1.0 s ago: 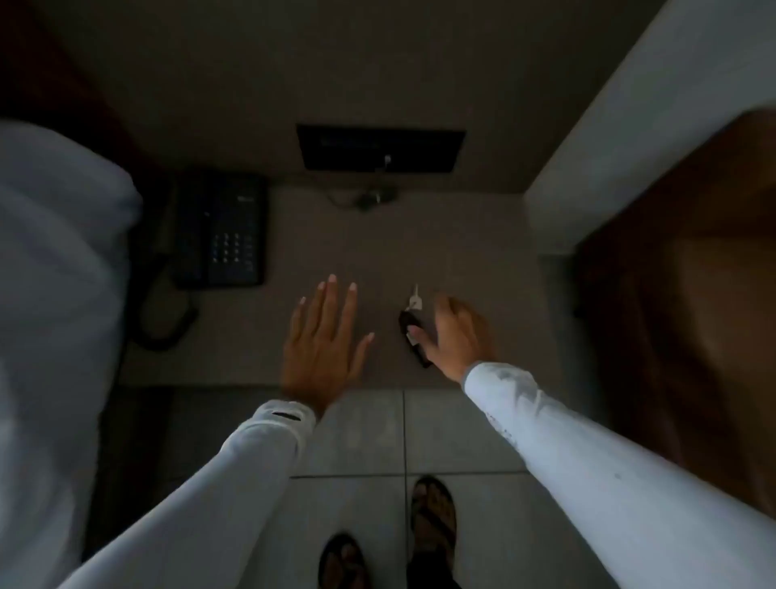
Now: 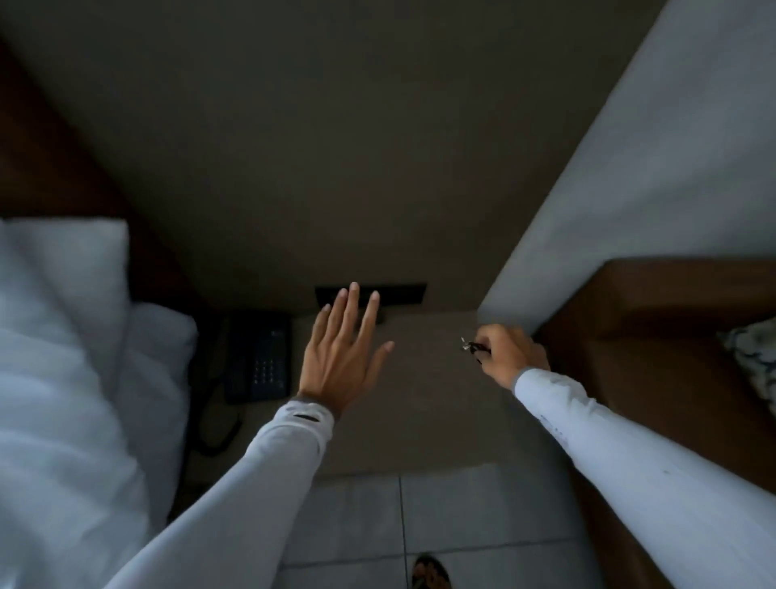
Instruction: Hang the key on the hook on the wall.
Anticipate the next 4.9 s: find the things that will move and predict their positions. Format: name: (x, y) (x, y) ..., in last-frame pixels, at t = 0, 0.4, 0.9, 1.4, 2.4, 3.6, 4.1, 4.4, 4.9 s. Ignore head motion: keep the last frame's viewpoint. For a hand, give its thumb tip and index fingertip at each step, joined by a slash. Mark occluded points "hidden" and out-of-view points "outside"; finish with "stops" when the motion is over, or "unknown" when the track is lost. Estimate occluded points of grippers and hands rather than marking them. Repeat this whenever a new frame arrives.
silver keys with black fob: (475, 347) outside hidden hidden hidden hidden hidden hidden hidden
left hand: (388, 340)/(368, 297) outside unknown
right hand: (478, 353)/(476, 347) outside unknown

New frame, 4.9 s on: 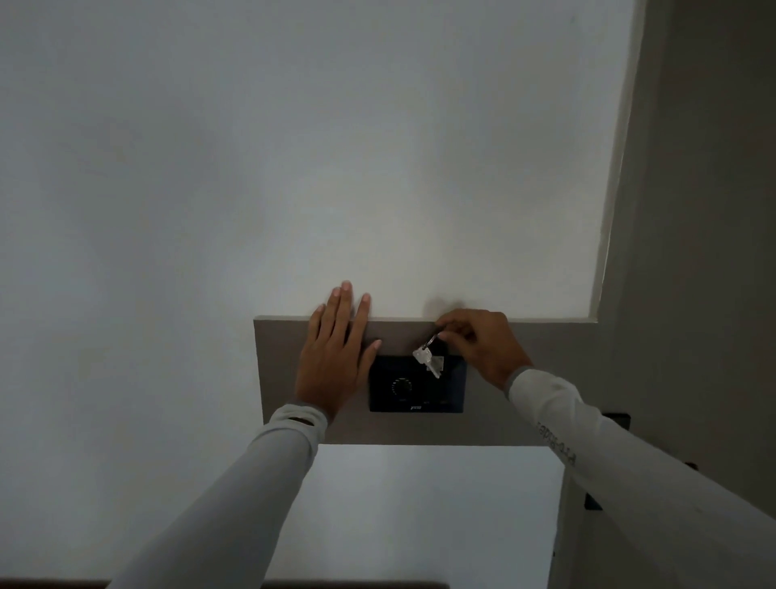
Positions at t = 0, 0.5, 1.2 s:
right hand: (442, 338)/(438, 330) (436, 330)/(431, 331) (445, 341)/(455, 298)

